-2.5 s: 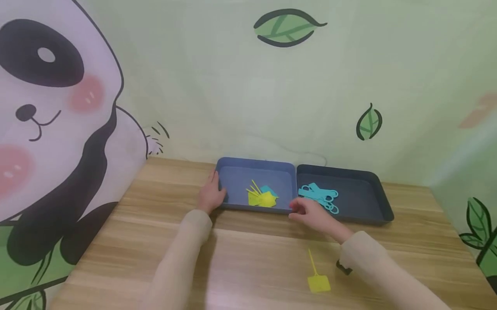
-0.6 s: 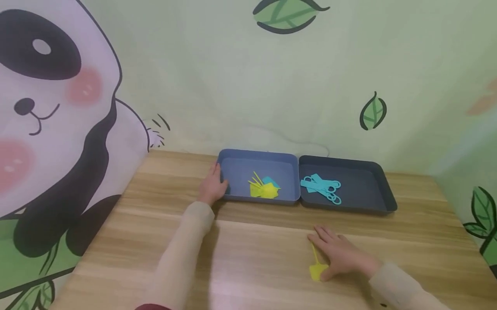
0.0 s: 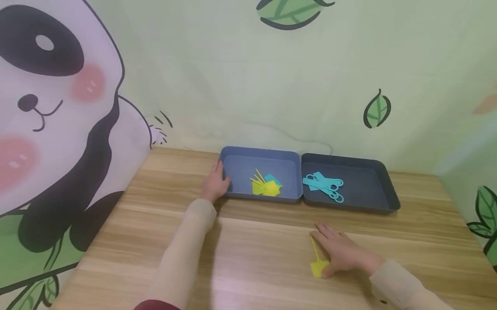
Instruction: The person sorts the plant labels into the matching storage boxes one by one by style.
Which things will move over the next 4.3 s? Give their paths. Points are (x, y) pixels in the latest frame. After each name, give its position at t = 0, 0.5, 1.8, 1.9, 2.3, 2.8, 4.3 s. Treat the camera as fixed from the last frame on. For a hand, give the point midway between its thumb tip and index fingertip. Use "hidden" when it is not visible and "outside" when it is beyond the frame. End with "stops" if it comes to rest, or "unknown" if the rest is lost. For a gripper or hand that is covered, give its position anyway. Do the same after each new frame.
yellow T-shaped plant label: (318, 266) (318, 266) (333, 277) (333, 276) (327, 270) (319, 258) (286, 202)
right hand: (307, 244) (307, 245) (313, 239) (313, 238) (315, 233) (317, 225) (301, 187)

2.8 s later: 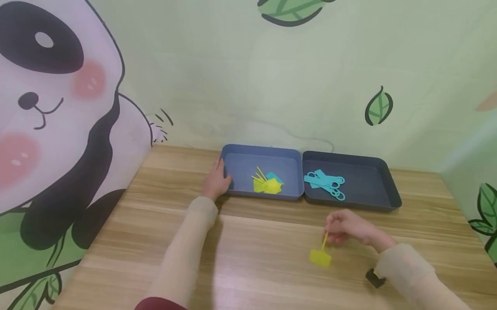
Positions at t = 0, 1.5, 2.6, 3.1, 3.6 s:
yellow T-shaped plant label: (321, 255) (287, 200) (268, 181) (262, 182) hidden
right hand: (318, 223) (302, 185) (284, 178) (276, 178) unknown

